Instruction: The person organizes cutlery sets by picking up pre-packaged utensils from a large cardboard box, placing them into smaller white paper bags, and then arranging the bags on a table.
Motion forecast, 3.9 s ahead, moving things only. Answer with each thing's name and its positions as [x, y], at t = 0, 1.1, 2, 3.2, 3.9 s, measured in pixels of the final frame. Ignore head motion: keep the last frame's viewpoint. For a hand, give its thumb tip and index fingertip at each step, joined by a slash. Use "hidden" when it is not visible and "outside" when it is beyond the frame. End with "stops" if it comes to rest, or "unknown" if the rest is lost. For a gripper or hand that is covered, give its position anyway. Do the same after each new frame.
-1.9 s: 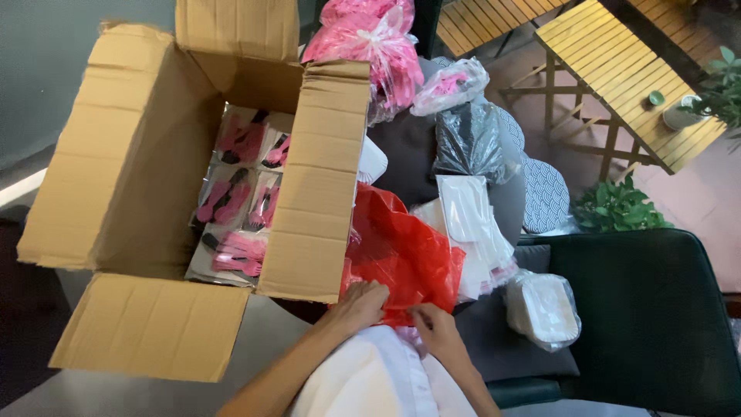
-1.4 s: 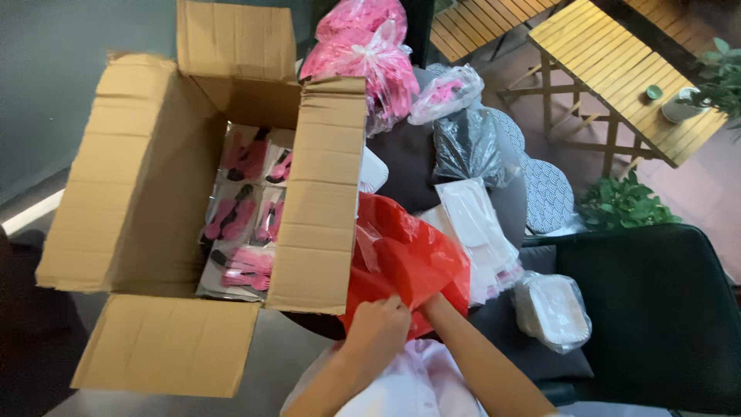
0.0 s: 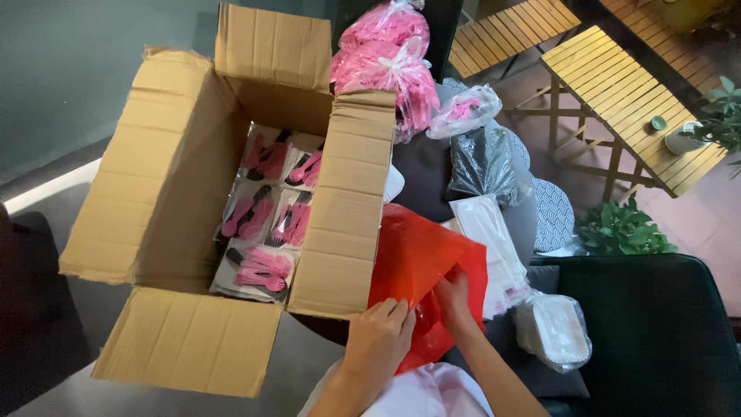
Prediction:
red plastic bag: [423, 284] [396, 209] stops
black polka-dot cake server: hidden [539, 333] [595, 239] [528, 234] [538, 203]
clear packet with white paper plates: [482, 229] [490, 229] [486, 131] [505, 210] [535, 218]
left hand: [411, 310]/[406, 317] [485, 216]/[470, 203] [454, 121]/[463, 107] [431, 147]/[529, 132] [474, 139]/[579, 137]
right hand: [435, 267]/[438, 258] [552, 354]/[558, 353] [580, 253]/[590, 219] [540, 308]/[540, 283] [519, 293]/[538, 270]

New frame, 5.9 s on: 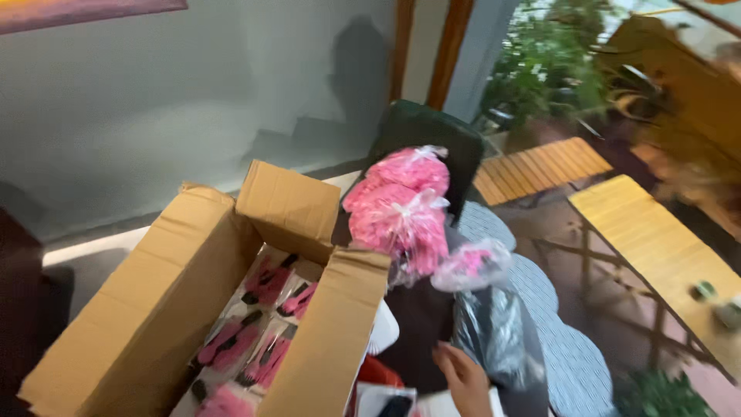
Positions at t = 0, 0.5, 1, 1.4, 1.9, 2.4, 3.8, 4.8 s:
large knotted clear bag of pink cutlery: [399, 229] [399, 229] [394, 226] [398, 218] [390, 231] [390, 247] [394, 241] [393, 247]
bunch of pink plastic forks and spoons: hidden hidden hidden hidden hidden hidden [400, 284] [399, 321]
right hand: [442, 357]/[438, 346] [403, 246]/[420, 238] [407, 229]/[412, 247] [398, 230]/[402, 243] [386, 237]/[394, 245] [389, 253]/[393, 263] [401, 284]/[398, 297] [405, 338]/[407, 352]

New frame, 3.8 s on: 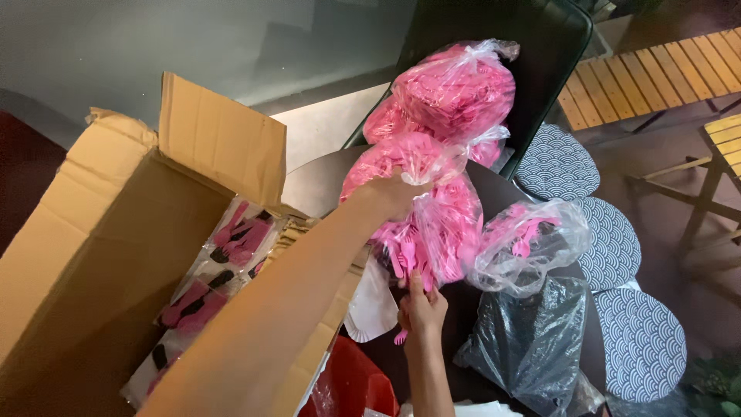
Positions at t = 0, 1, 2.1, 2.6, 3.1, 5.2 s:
bunch of pink plastic forks and spoons: [415, 269] [405, 319] outside outside outside hidden
single pink plastic spoon: hidden hidden [427, 361] [427, 361] [427, 361] [418, 331]
left hand: [395, 213]/[431, 178] [396, 303]/[391, 299] outside outside outside unknown
right hand: [416, 270]/[408, 287] [411, 340]/[410, 357] outside outside outside [428, 344]/[438, 346]

